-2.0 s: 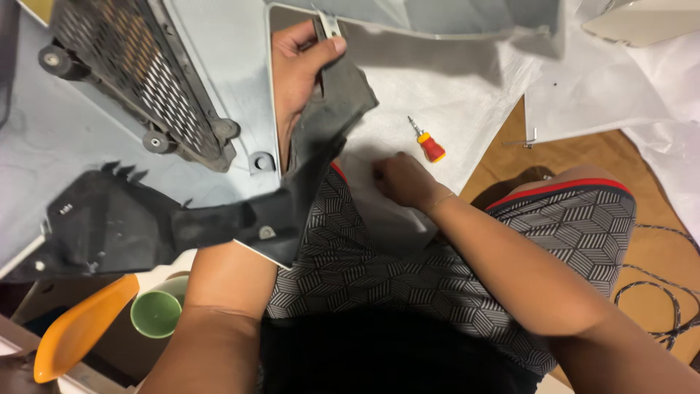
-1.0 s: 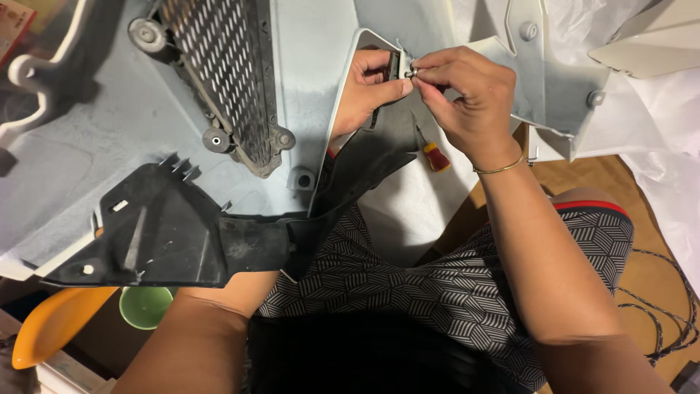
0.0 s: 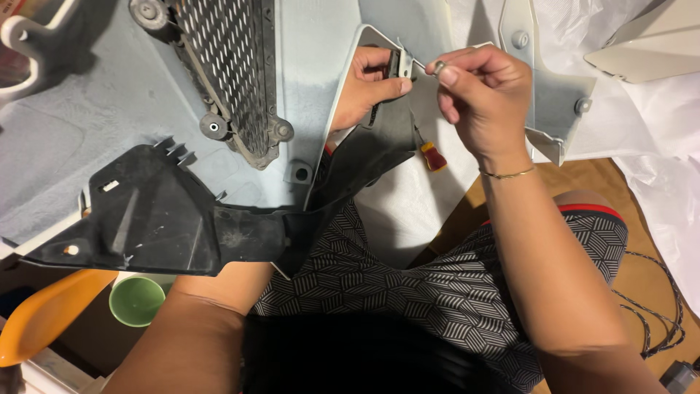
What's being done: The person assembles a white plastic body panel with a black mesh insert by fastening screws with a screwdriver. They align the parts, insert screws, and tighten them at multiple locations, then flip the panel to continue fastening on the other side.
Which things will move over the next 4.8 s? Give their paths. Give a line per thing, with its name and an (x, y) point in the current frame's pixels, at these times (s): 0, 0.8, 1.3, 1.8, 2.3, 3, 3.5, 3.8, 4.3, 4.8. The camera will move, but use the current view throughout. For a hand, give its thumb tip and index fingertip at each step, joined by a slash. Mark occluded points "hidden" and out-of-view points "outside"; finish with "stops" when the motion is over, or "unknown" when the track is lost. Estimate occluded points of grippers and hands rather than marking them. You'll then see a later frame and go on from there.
white plastic body panel with black mesh and trim: (257, 126) (245, 106) (247, 102) (256, 111) (259, 112) (261, 104) (259, 96) (261, 93) (257, 84) (256, 84)
stubby red and yellow screwdriver: (431, 154) (434, 148) (462, 106) (443, 66) (438, 66) (425, 55) (430, 42) (425, 49) (420, 44) (422, 40)
small metal screw: (436, 69) (446, 124) (449, 144) stops
left hand: (407, 85)/(410, 71) (380, 59)/(382, 51) (386, 65)/(388, 56) (392, 72)/(393, 68) (396, 73)/(393, 69) (390, 69)/(387, 69) (390, 67)/(385, 71) (389, 67)/(384, 70) (384, 64)/(385, 61) (385, 66)/(383, 59)
right hand: (448, 69)/(453, 74) (430, 165)/(441, 152) (460, 125)/(470, 106) (447, 87)/(451, 63) (445, 82)/(449, 64) (432, 73)/(443, 37) (431, 52)/(449, 25) (424, 19)/outside (426, 26)/(444, 50) (430, 23)/(448, 37)

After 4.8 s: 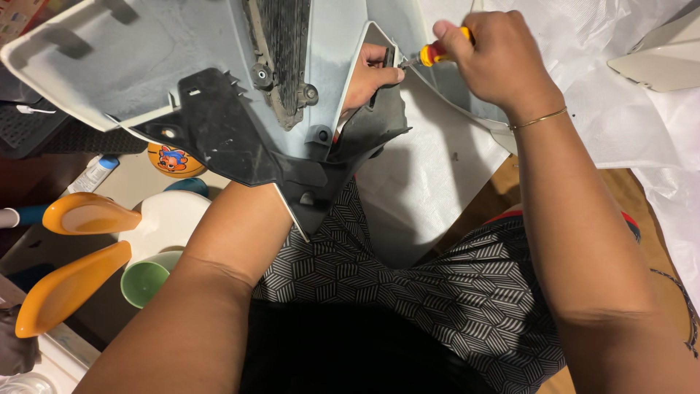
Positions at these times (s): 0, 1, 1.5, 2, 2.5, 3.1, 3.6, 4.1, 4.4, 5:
white plastic body panel with black mesh and trim: (281, 90) (279, 83) (281, 79) (275, 84) (279, 78) (282, 79) (289, 92) (290, 90) (297, 93) (299, 93)
stubby red and yellow screwdriver: (436, 53) (435, 51) (427, 41) (416, 41) (423, 39) (428, 44) (428, 53) (431, 59) (435, 55) (438, 60)
left hand: (401, 76)/(398, 71) (399, 71)/(396, 67) (398, 67)/(395, 69) (397, 62)/(396, 62) (397, 62)/(397, 62) (398, 67)/(396, 64) (400, 70)/(398, 65) (403, 71)/(397, 72) (407, 73)/(399, 75) (409, 74)/(403, 77)
right hand: (445, 37)/(461, 50) (446, 34)/(460, 53) (439, 11)/(445, 33) (429, 20)/(428, 34) (444, 26)/(443, 27) (436, 21)/(451, 28) (437, 30)/(454, 51) (433, 40)/(455, 52) (445, 31)/(456, 48) (447, 39)/(460, 70)

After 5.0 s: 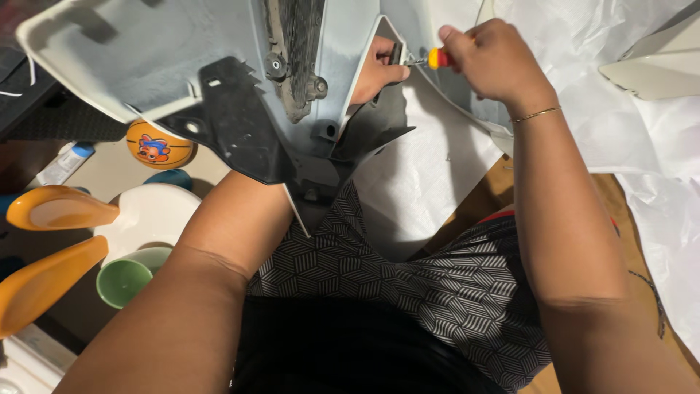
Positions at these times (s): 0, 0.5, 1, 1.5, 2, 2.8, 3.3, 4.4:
stubby red and yellow screwdriver: (440, 58) (439, 49) (431, 35) (428, 37) (433, 35) (437, 44) (439, 43) (439, 36)
left hand: (408, 71)/(401, 72) (407, 69)/(402, 64) (403, 57)/(399, 50) (402, 57)/(395, 56) (406, 57)/(398, 59) (409, 60)/(403, 58) (405, 65)/(399, 62) (409, 58)/(404, 51)
right hand: (450, 37)/(461, 70) (448, 19)/(473, 52) (433, 20)/(449, 35) (431, 9)/(453, 31) (428, 14)/(445, 30) (438, 58)/(448, 37) (427, 44)/(450, 58) (424, 44)/(450, 42)

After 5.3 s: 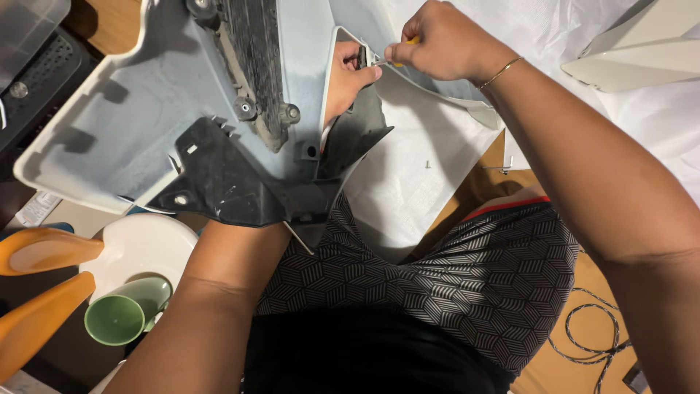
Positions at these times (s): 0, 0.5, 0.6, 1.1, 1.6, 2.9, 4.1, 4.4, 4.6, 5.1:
white plastic body panel with black mesh and trim: (266, 109) (253, 99) (246, 96) (272, 71) (326, 28) outside outside outside outside outside
stubby red and yellow screwdriver: (405, 49) (432, 57) (425, 92) (355, 147) (379, 89) (294, 55) (294, 51) (298, 55) (310, 52) (307, 51)
left hand: (376, 74)/(367, 71) (372, 71)/(369, 61) (371, 70)/(369, 64) (397, 54)/(382, 63) (298, 58)/(341, 67) (304, 85)/(315, 88) (306, 79)/(313, 76) (307, 78)/(312, 77) (307, 80)/(313, 76) (305, 79)/(308, 72)
right hand: (391, 56)/(410, 55) (416, 59)/(434, 70) (403, 107)/(419, 103) (333, 166)/(348, 140) (356, 104)/(378, 85) (307, 62)/(291, 48) (309, 58)/(289, 44) (308, 68)/(300, 47) (309, 68)/(315, 49) (317, 63)/(315, 35)

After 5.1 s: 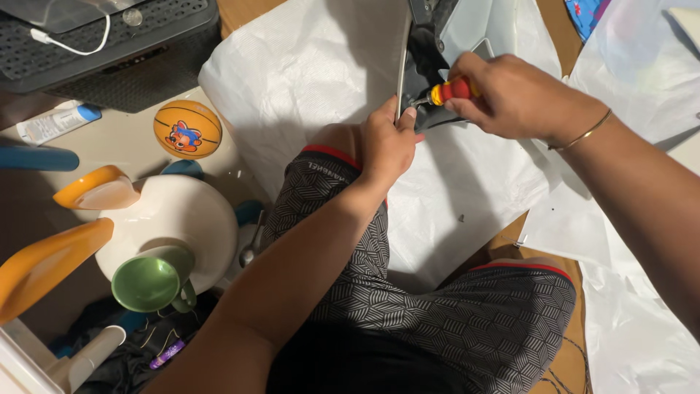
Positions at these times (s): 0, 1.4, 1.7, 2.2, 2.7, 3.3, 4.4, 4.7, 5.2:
white plastic body panel with black mesh and trim: (459, 33) (460, 40) (462, 35) (471, 32) (468, 32) (465, 38) (464, 41) (464, 41) (473, 43)
stubby red and yellow screwdriver: (445, 93) (440, 96) (442, 93) (456, 82) (451, 91) (446, 93) (443, 94) (448, 96) (453, 99)
right hand: (450, 108)/(460, 84) (444, 112)/(456, 89) (440, 108)/(450, 86) (439, 94)/(468, 91) (465, 108)/(469, 82) (449, 103)/(464, 81) (441, 101)/(460, 81) (441, 99)/(465, 87) (451, 113)/(467, 82)

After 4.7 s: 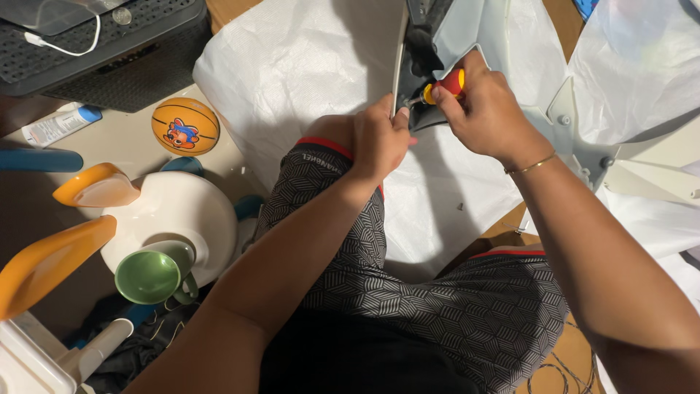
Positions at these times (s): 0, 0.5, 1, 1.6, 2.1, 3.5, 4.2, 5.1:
white plastic body panel with black mesh and trim: (457, 33) (466, 35) (465, 36) (458, 38) (460, 38) (472, 54) (533, 8) outside
stubby red and yellow screwdriver: (441, 88) (442, 86) (439, 87) (434, 88) (435, 87) (434, 166) (424, 167) (424, 167)
left hand: (408, 106)/(409, 106) (411, 104)/(409, 102) (411, 104)/(411, 103) (407, 106)/(408, 110) (407, 107)/(406, 112) (403, 89)/(403, 102) (422, 95)/(434, 80) outside
right hand: (436, 92)/(460, 79) (446, 106)/(460, 74) (448, 106)/(466, 76) (438, 109)/(458, 81) (436, 105)/(458, 81) (442, 187)/(451, 178) (469, 67)/(472, 56) outside

